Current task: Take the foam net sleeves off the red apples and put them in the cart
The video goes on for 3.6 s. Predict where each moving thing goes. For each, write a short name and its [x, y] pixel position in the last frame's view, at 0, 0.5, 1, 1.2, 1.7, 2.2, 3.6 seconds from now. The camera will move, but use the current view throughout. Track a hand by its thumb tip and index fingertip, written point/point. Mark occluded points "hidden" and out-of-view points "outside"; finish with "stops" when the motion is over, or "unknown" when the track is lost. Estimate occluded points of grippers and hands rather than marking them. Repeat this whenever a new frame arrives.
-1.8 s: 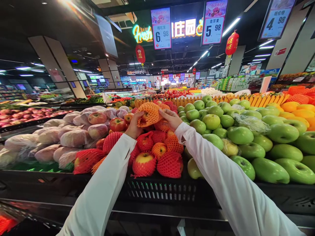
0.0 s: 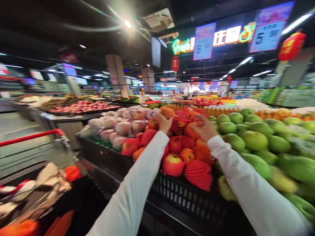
red foam net sleeve: hidden hidden hidden hidden outside outside [192, 124]
right hand: [190, 125]/[193, 117] [190, 125]/[193, 119] [190, 125]/[191, 121] [190, 125]/[192, 123] [189, 127]/[191, 126] [190, 129]/[191, 127] [191, 123]/[196, 122]

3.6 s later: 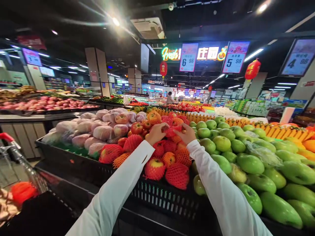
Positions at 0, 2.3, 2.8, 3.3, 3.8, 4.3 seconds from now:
red foam net sleeve: [172, 130] [178, 134] [177, 134] [174, 131] stops
red apple: hidden [152, 113] [170, 127] [166, 126] [168, 128] [169, 130]
left hand: [165, 132]/[170, 128] [146, 112]/[147, 109] [170, 129]/[171, 124] [168, 128]/[171, 122] [171, 134]/[173, 122] [171, 129]/[174, 126]
right hand: [172, 129]/[177, 128] [168, 132]/[168, 127] [166, 135]/[168, 125] [170, 137]/[171, 127] [171, 137]/[172, 124] [169, 139]/[172, 125]

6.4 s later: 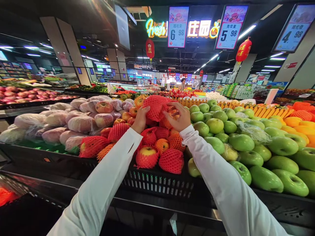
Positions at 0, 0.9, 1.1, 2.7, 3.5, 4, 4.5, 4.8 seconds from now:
red foam net sleeve: [156, 108] [156, 120] [153, 122] [148, 122] stops
red apple: [155, 108] [156, 120] [153, 121] [148, 123] stops
red foam net sleeve: hidden hidden hidden outside [109, 166] [166, 115] [159, 113] [161, 112]
right hand: [164, 113]/[166, 106] [173, 107]/[172, 106] [173, 107]/[172, 106] unknown

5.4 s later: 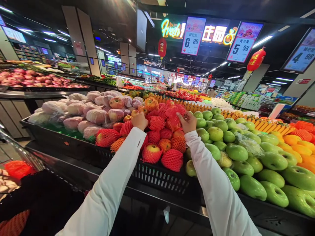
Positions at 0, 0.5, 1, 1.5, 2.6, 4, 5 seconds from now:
yellow-red apple: hidden hidden [143, 111] hidden [172, 130] [164, 116] [167, 115]
right hand: [175, 112]/[182, 118] [175, 113]/[181, 118] [181, 116]/[183, 116] [184, 117]/[187, 116] [176, 116]/[182, 122] [176, 120]/[180, 119] [169, 123]/[172, 118]

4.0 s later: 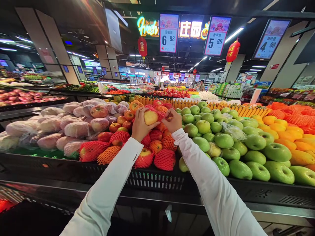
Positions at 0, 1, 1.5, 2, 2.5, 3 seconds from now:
red foam net sleeve: [158, 113] [156, 112] [151, 113] [156, 114] [155, 112] [160, 115]
yellow-red apple: [151, 117] [153, 116] [149, 113] [154, 116] [152, 115] [157, 116]
left hand: [158, 123]/[149, 110] [158, 122]/[149, 108] [154, 119]/[144, 105] [159, 123]/[151, 108] [156, 120]/[149, 108] [158, 124]/[154, 111]
right hand: [162, 120]/[166, 118] [156, 124]/[159, 118] [155, 122]/[158, 128] [159, 114]/[165, 116] [156, 116]/[156, 118] [151, 121]/[160, 111]

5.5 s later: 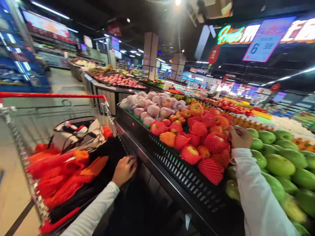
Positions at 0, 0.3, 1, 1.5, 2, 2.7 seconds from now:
orange foam net sleeve: [94, 168] [94, 168] [86, 155] [109, 131] [227, 120] [209, 112]
left hand: [134, 165]/[136, 162] [97, 162]/[86, 161] [90, 155]/[83, 160] [110, 134]/[105, 132] [224, 120]/[223, 118] [206, 118]/[212, 113]

